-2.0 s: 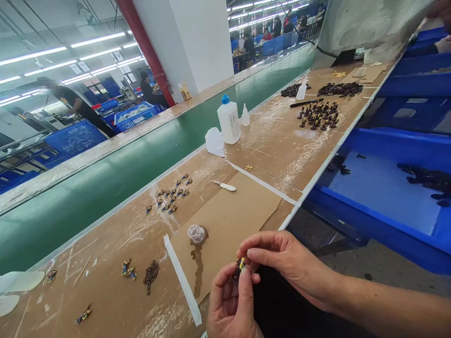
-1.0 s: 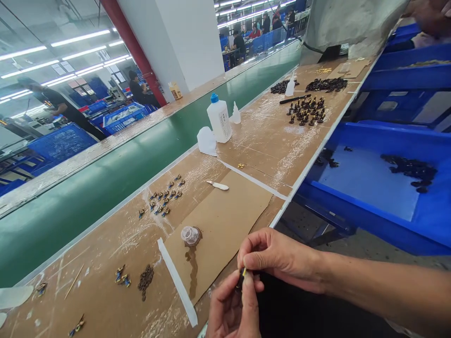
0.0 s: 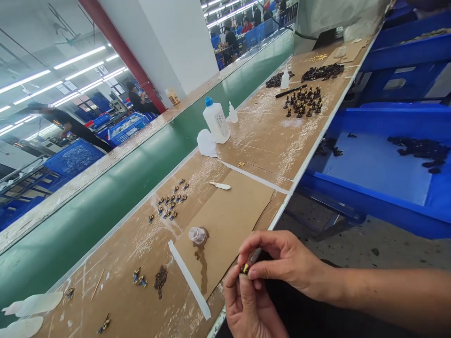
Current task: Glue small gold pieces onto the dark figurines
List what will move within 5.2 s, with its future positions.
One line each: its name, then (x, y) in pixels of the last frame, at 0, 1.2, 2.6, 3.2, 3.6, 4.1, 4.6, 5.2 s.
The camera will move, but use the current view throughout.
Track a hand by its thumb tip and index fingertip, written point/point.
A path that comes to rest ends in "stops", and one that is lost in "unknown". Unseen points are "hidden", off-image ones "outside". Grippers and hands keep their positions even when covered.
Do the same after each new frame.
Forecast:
dark figurine with gold piece: (245, 269) (254, 282) (255, 283) (255, 284) (255, 288) (247, 280) (252, 281) (253, 280)
left hand: (240, 275)/(234, 270) (260, 281)/(253, 278) (263, 282)/(254, 276) (267, 285)/(274, 291) (263, 286)/(276, 298) (258, 274)/(265, 284) (264, 282)/(271, 290) (260, 274)/(270, 284)
right hand: (250, 274)/(243, 259) (258, 274)/(250, 265) (257, 264)/(247, 252) (258, 275)/(244, 258) (261, 281)/(254, 270) (261, 263)/(242, 236) (266, 267)/(244, 239) (271, 272)/(248, 254)

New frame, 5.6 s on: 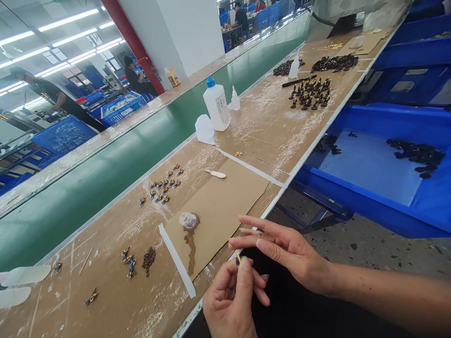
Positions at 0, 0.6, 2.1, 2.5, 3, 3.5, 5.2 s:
dark figurine with gold piece: (239, 260) (240, 262) (243, 265) (243, 265) (241, 260) (241, 259) (321, 101)
left hand: (251, 257)/(253, 265) (251, 263)/(256, 269) (252, 262)/(260, 275) (253, 262)/(260, 272) (251, 258)/(258, 270) (251, 259)/(257, 270) unknown
right hand: (258, 242)/(238, 219) (257, 246)/(237, 224) (262, 250)/(241, 230) (263, 252)/(243, 237) (261, 246)/(240, 237) (260, 243)/(238, 225) (319, 94)/(317, 99)

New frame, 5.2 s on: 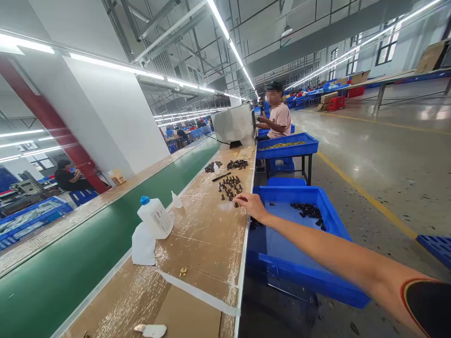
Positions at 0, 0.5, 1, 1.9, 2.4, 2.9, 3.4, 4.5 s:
right hand: (233, 199)/(234, 200) (236, 194)/(235, 194) outside unknown

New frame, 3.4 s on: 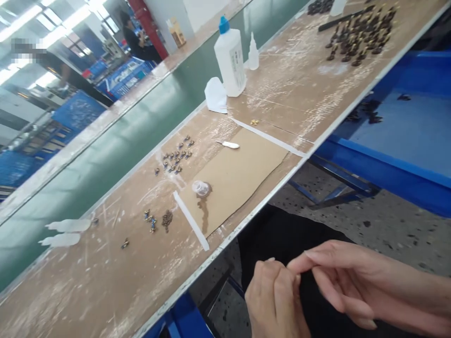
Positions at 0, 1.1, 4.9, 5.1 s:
left hand: (286, 278)/(297, 274) (280, 282)/(294, 287) unknown

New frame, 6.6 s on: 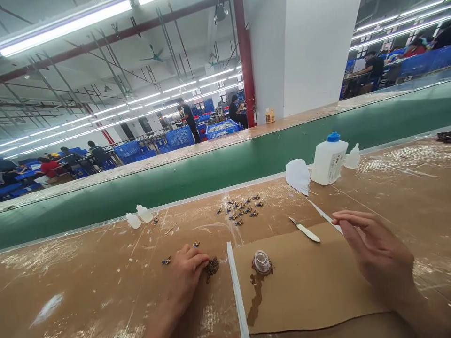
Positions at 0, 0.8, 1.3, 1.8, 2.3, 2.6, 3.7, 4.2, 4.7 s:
small blue and gold figurine: (164, 262) (164, 262) (164, 262) (164, 262) (164, 262) (164, 262) (150, 266) (148, 263) (153, 283)
left hand: (208, 259)/(213, 262) (211, 300)/(216, 299) (205, 316)/(212, 304) (211, 320)/(218, 303) (212, 323)/(218, 304) (213, 320)/(219, 301) (162, 280)/(163, 276) (148, 261)/(148, 258) (153, 273)/(152, 270)
right hand: (340, 223)/(336, 219) (341, 225)/(335, 222) (337, 224)/(332, 221) (336, 224)/(331, 221) (334, 224)/(330, 220) (334, 224)/(329, 220) (328, 223)/(332, 220) (332, 223)/(334, 220) (334, 222)/(334, 222)

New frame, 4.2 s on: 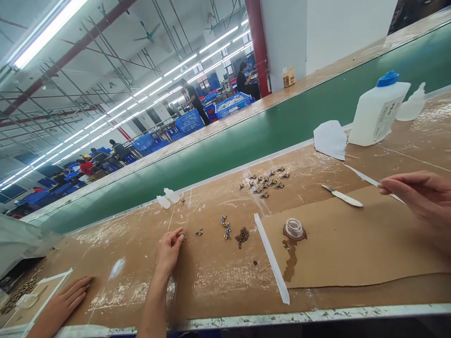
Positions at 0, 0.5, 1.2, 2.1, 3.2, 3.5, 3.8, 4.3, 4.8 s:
small blue and gold figurine: (183, 236) (192, 250) (253, 238) (304, 217) (261, 233) (253, 263) stops
left hand: (183, 233)/(182, 231) (190, 242)/(188, 239) (252, 238)/(241, 232) (300, 215)/(295, 217) (262, 235)/(245, 230) (248, 262)/(239, 262) (246, 263)/(236, 264) (247, 261)/(237, 263) (249, 258)/(239, 261)
right hand: (382, 184)/(384, 182) (388, 182)/(386, 183) (387, 183)/(384, 188) (380, 186)/(381, 193) (389, 185)/(390, 192) (385, 188)/(387, 194) (384, 189)/(387, 195) (388, 187)/(390, 196) (393, 186)/(391, 196)

